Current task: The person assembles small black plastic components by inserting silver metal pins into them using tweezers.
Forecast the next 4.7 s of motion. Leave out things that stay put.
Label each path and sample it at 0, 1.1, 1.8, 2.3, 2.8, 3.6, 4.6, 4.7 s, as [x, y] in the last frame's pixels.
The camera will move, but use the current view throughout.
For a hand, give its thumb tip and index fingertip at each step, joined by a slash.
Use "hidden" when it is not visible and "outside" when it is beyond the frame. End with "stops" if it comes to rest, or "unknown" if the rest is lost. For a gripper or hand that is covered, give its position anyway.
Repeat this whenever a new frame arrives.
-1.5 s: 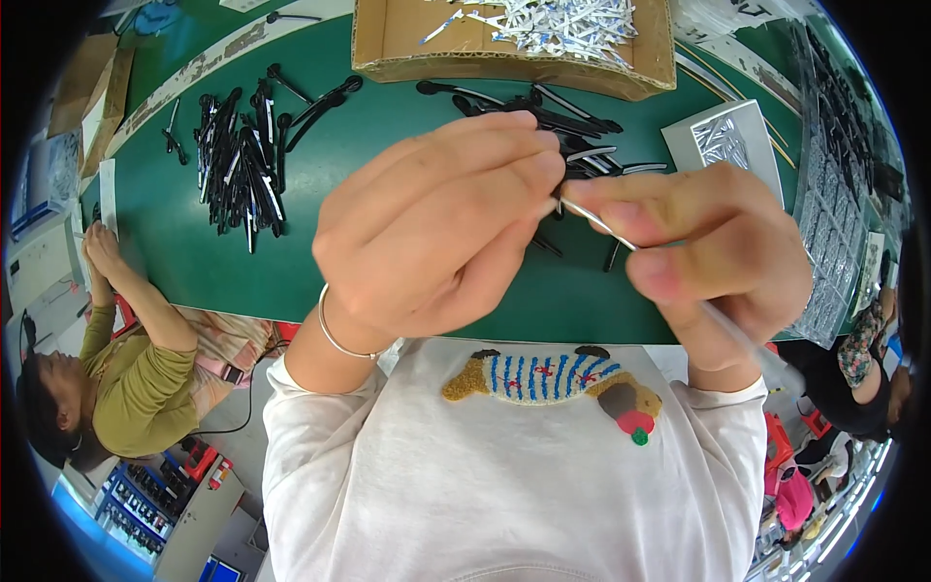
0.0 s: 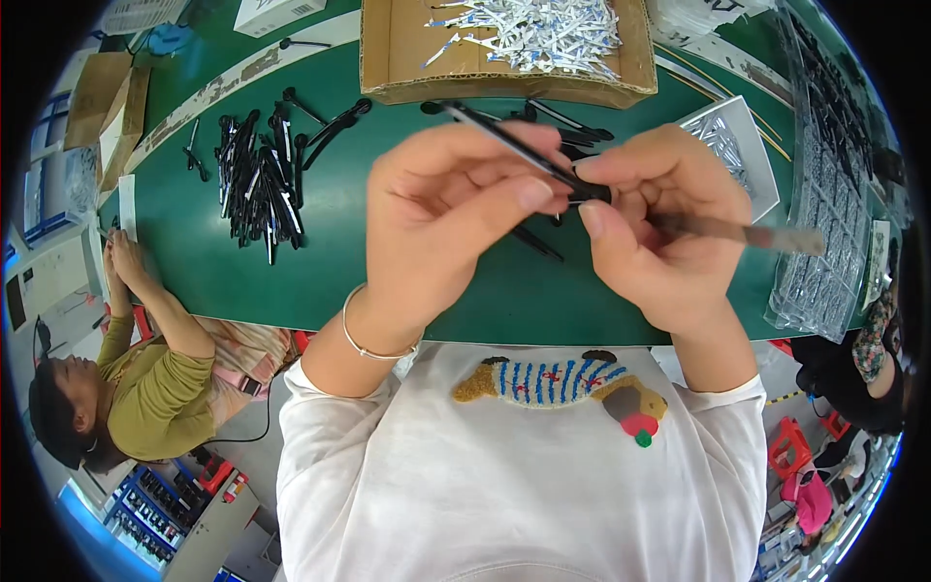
metal tweezers: [720, 230] [610, 229] [588, 232] [572, 229] [578, 224] [621, 133] [640, 123] [642, 116]
black plastic piece with silver inlay: [527, 151] [475, 232] [492, 253] [524, 258] [497, 253] [570, 153] [580, 176] [579, 181]
left hand: [519, 179]/[523, 142] [514, 228]/[503, 193] [536, 249]/[517, 215] [503, 215]/[530, 200] [514, 217]/[523, 204] [552, 204]/[545, 202] [569, 228]/[566, 219] [570, 232]/[567, 223]
right hand: [581, 221]/[590, 175] [622, 213]/[626, 188] [598, 236]/[603, 198] [600, 247]/[611, 210] [597, 233]/[603, 207] [562, 175]/[558, 158] [595, 160]/[565, 179] [598, 161]/[569, 182]

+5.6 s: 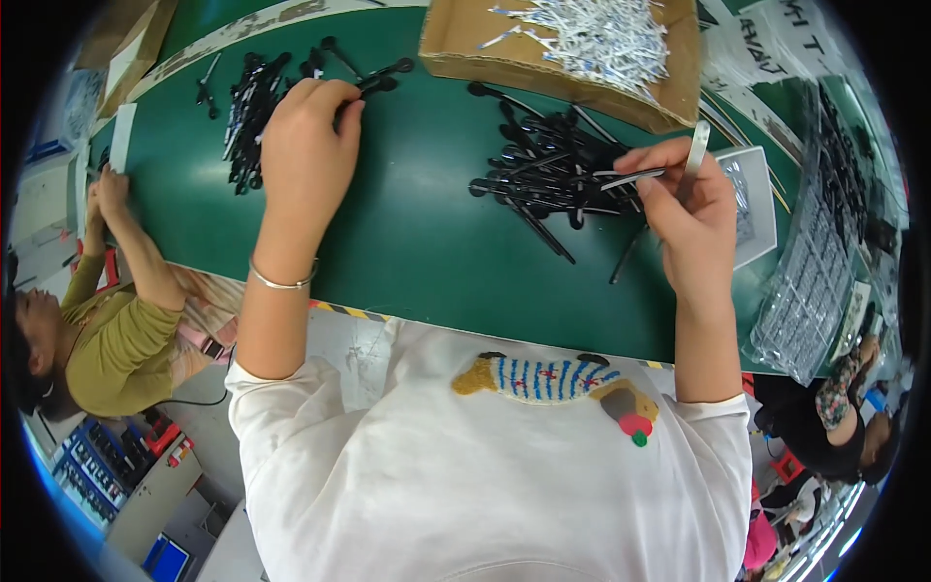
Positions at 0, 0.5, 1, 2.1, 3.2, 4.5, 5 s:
metal tweezers: [692, 163] [679, 164] [709, 203] [771, 212] [667, 124] [615, 248] [753, 102]
black plastic piece with silver inlay: [631, 179] [602, 174] hidden hidden hidden hidden hidden
curved black plastic piece: [358, 93] [381, 103] [626, 122] [606, 137] [588, 162] [579, 158] [602, 140]
white backing strip: hidden hidden [620, 147] [634, 159] [601, 165] [595, 167] hidden
left hand: [356, 102]/[352, 92] [373, 105]/[375, 96] [594, 114]/[609, 83] [561, 157]/[573, 127] [565, 167]/[581, 147] [558, 168]/[574, 145] [550, 161]/[562, 129]
right hand: [646, 180]/[651, 159] [638, 178]/[648, 154] [619, 193]/[635, 162] [686, 175]/[689, 154] [620, 181]/[618, 154] [617, 169]/[627, 157] [740, 81]/[750, 73]

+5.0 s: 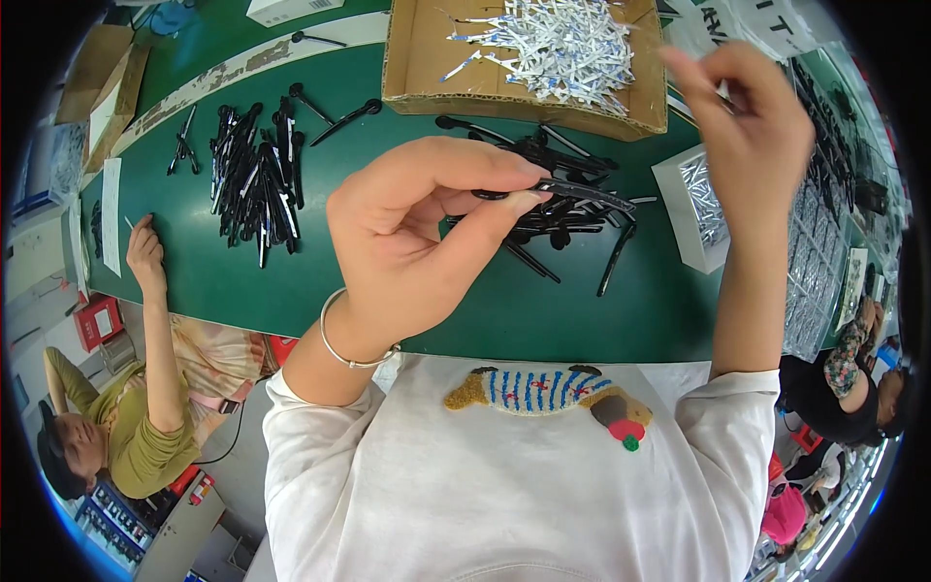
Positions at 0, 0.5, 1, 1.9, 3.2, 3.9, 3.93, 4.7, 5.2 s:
metal tweezers: [723, 99] [716, 198] [726, 201] [694, 217] [712, 212] [692, 192] [689, 193] [688, 183] [691, 179]
curved black plastic piece: [560, 189] [557, 187] [558, 181] [587, 162] [590, 188] [600, 172] [600, 174] [588, 176] [587, 178]
thin silver metal pin: hidden hidden hidden [600, 201] [630, 195] [612, 182] [611, 183] [622, 181] [626, 181]
left hand: [518, 201]/[525, 170] [514, 203]/[518, 176] [514, 197]/[517, 164] [535, 166]/[542, 138] [555, 214]/[555, 198] [557, 211]/[561, 149] [556, 211]/[559, 147] [559, 219]/[555, 137] [566, 226]/[559, 139]
right hand: [707, 79]/[716, 69] [711, 209]/[716, 184] [716, 208]/[720, 199] [619, 208]/[629, 185] [645, 199]/[643, 191] [616, 197]/[628, 180] [615, 195]/[627, 178] [632, 183]/[631, 172] [635, 180]/[622, 157]

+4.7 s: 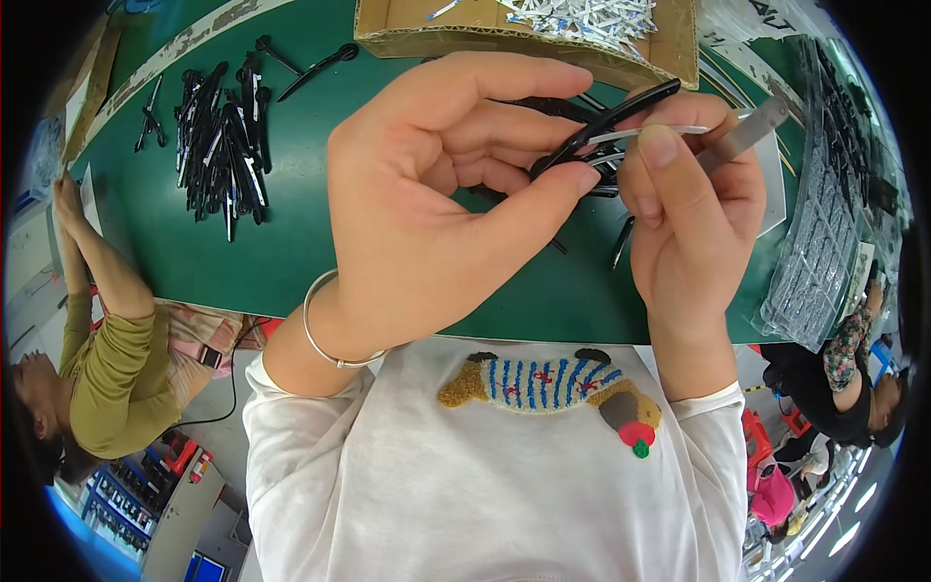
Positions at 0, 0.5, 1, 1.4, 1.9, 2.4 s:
right hand: [661, 135]/[659, 122] [665, 131]/[646, 103] [665, 138]/[658, 114] [654, 141]/[665, 127] [657, 138]/[655, 124] [662, 141]/[654, 121]

